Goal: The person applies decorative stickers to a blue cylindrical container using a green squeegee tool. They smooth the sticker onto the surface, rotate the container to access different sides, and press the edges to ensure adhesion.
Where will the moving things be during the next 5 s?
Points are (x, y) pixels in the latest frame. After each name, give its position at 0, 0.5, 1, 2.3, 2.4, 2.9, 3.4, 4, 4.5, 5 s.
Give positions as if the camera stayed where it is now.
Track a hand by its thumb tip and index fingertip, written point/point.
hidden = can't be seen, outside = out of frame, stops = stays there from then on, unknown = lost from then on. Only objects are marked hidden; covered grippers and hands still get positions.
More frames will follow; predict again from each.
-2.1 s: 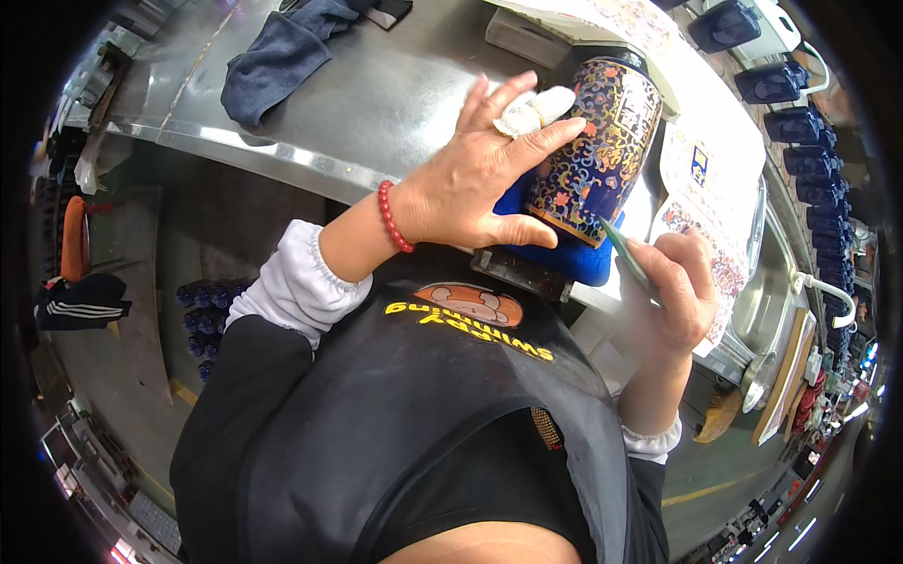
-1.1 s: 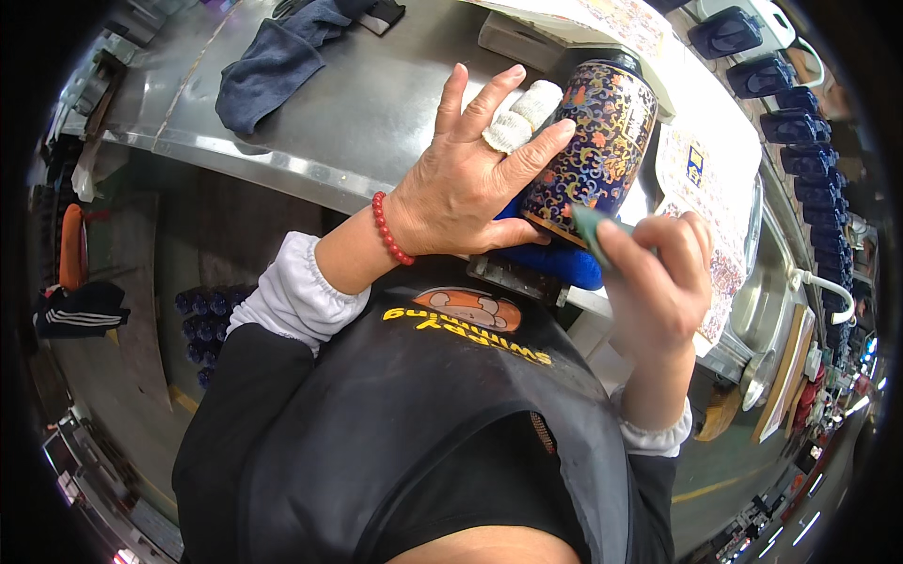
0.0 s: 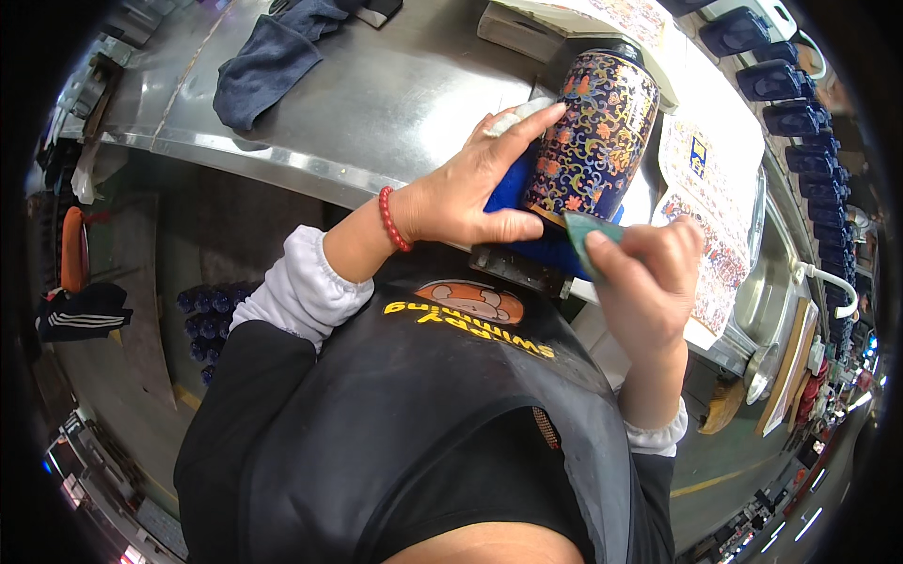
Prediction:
green squeegee: (588, 240) (644, 260) (652, 251) (635, 253) (635, 254) hidden hidden (578, 269) (628, 248) (623, 238)
left hand: (538, 234)/(558, 112) (553, 226)/(573, 126) (550, 231)/(570, 141) (548, 218)/(570, 187) (544, 216)/(572, 202) (554, 206)/(552, 167) (559, 219)/(555, 139) (557, 221)/(555, 134) (559, 252)/(570, 161) (529, 280)/(554, 215)
right hand: (590, 279)/(590, 259) (622, 256)/(641, 238) (634, 248)/(655, 233) (621, 252)/(640, 238) (621, 253)/(639, 238) (601, 258)/(592, 223) (588, 260)/(576, 221) (589, 284)/(593, 266) (613, 250)/(631, 235) (618, 236)/(627, 229)

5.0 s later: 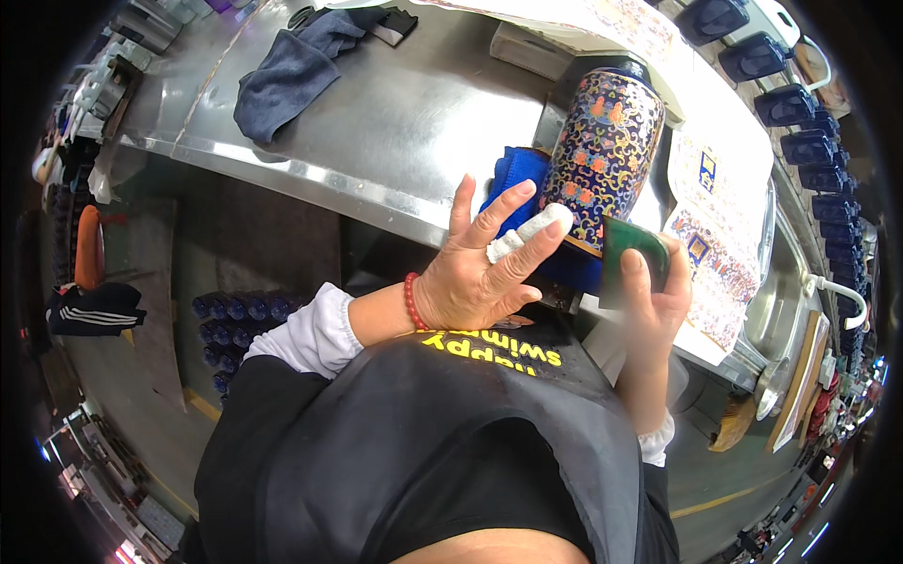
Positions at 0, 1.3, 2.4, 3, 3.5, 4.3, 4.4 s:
green squeegee: (632, 254) (636, 253) (637, 254) (638, 254) (636, 254) (642, 231) (651, 227)
left hand: (539, 295)/(563, 231) (523, 260)/(553, 234) (522, 283)/(548, 234) (515, 257)/(536, 224) (518, 259)/(545, 233) (553, 286)/(581, 256) (556, 283)/(585, 245)
right hand: (627, 252)/(636, 245) (629, 253)/(639, 238) (631, 253)/(638, 243) (631, 254)/(637, 238) (630, 254)/(638, 235) (636, 236)/(644, 217) (639, 234)/(647, 217)

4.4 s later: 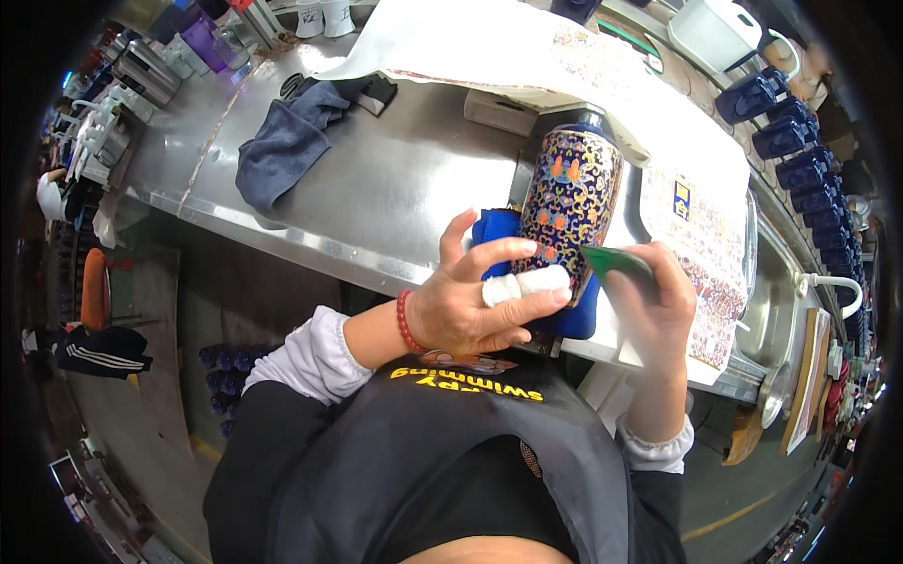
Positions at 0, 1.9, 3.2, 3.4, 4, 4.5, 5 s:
blue bottle with floral decal: (567, 206) (567, 208) (560, 226) (547, 221) (540, 221) (546, 203) (545, 201)
left hand: (532, 331)/(556, 295) (539, 303)/(546, 227) (491, 339)/(485, 261) (480, 349)/(482, 271) (492, 308)/(475, 230) (501, 304)/(485, 222) (502, 301)/(483, 220)
right hand: (607, 278)/(614, 260) (622, 272)/(629, 259) (596, 324)/(605, 303) (593, 319)/(604, 298) (587, 311)/(597, 284) (586, 296)/(595, 269) (584, 291)/(596, 262)

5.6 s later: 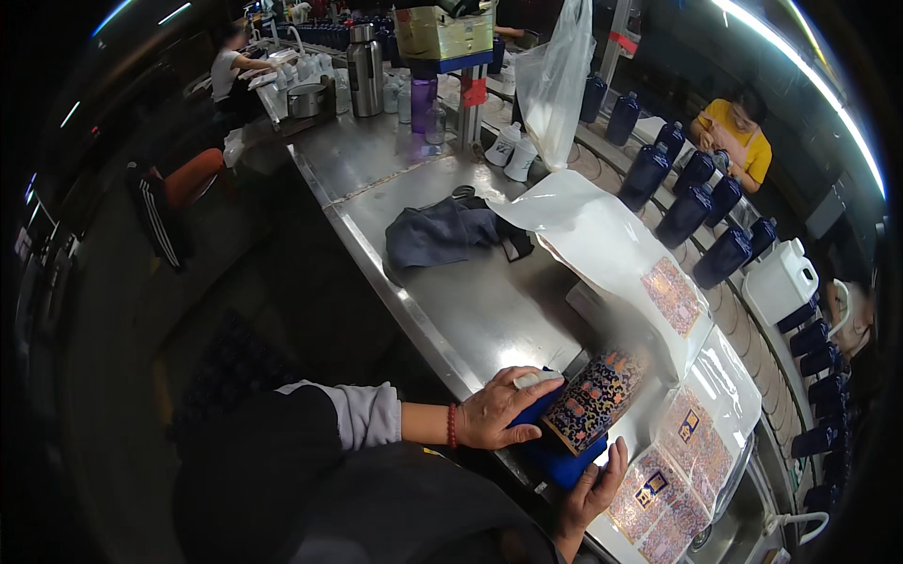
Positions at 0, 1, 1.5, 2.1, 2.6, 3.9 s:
green squeegee: hidden (618, 455) (630, 395) (676, 393) (631, 426) (661, 391)
left hand: (542, 438)/(558, 377) (557, 452)/(599, 372) (556, 453)/(596, 361) (551, 454)/(595, 362) (564, 435)/(615, 339) (545, 450)/(606, 390)
right hand: (595, 467)/(611, 445) (609, 456)/(623, 450) (644, 366)/(650, 360) (666, 387)/(676, 380) (637, 414)/(638, 412) (658, 378)/(666, 371)

